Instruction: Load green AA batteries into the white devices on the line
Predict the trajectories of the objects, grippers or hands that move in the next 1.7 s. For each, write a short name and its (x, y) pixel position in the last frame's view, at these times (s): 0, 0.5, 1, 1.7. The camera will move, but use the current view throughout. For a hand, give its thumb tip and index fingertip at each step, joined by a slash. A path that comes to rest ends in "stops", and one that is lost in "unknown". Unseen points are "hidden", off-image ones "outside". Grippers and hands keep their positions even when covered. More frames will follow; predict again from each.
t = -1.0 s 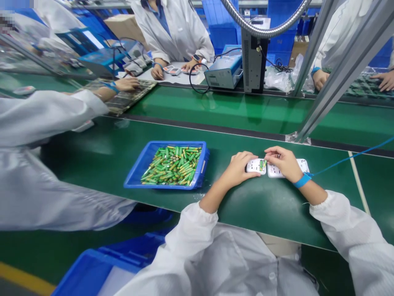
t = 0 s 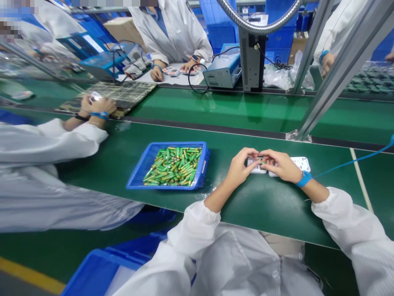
left hand: (260, 160)/(257, 154) (263, 171)/(259, 156) stops

